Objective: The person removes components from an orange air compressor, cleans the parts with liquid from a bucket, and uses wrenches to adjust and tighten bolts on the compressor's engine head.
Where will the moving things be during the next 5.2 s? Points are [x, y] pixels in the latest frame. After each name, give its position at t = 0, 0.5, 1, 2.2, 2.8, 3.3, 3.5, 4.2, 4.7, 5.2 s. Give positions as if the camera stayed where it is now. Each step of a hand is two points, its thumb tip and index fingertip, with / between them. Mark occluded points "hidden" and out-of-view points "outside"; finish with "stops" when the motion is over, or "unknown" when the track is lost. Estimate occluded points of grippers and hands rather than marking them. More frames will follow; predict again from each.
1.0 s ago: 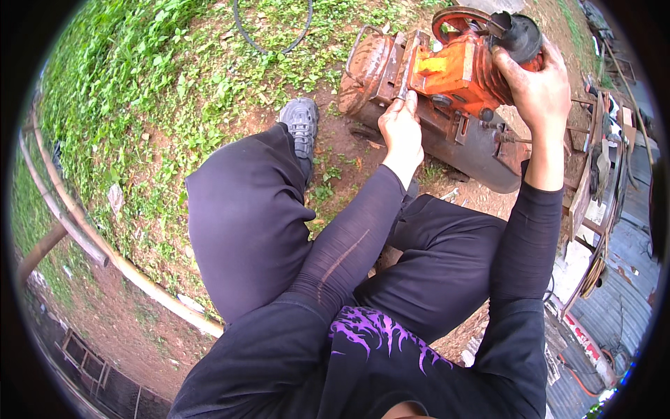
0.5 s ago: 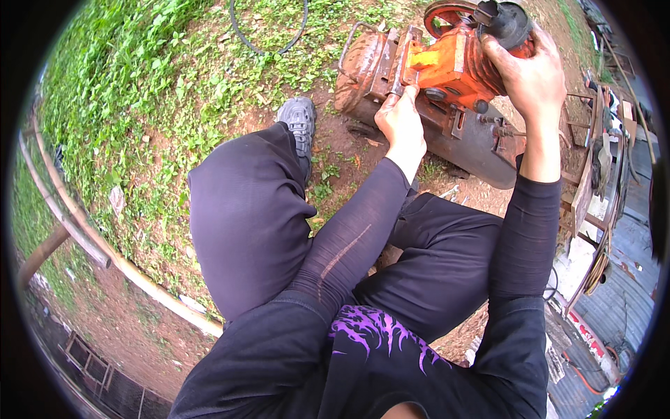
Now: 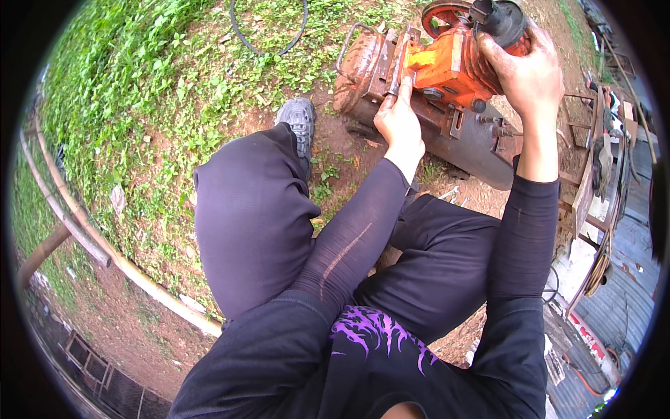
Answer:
orange compressor pump head: [461, 62] [459, 64] [465, 65] [465, 67] [478, 85] [477, 83] [474, 81] [483, 89] [479, 83] [460, 69]
left hand: [403, 82]/[405, 89] [392, 102]/[398, 110] [390, 99]/[394, 105] [410, 112]/[411, 106] [399, 114]/[384, 79] [401, 141]/[388, 95] [407, 133]/[379, 90] [409, 123]/[407, 92] [436, 104]/[412, 105] [417, 155]/[423, 141]
right hand: [484, 38]/[508, 22] [487, 39]/[522, 22] [493, 32]/[524, 25] [491, 39]/[511, 1] [497, 42]/[510, 25] [493, 39]/[515, 19] [488, 38]/[509, 22] [499, 47]/[512, 30] [493, 43]/[513, 23] [500, 23]/[510, 9]

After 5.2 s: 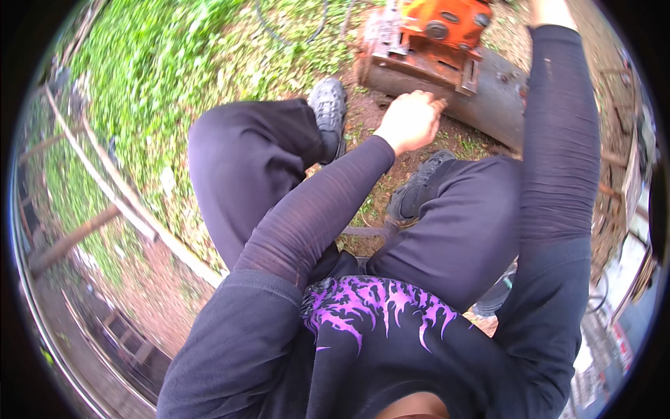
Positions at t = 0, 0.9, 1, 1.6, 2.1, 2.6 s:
orange compressor pump head: [445, 15] outside outside [454, 1] [450, 5] [454, 7]
left hand: [435, 116]/[440, 103] [444, 114]/[450, 105] [455, 96]/[456, 82] [447, 60]/[438, 63] [433, 66]/[438, 59] [431, 68]/[435, 53]

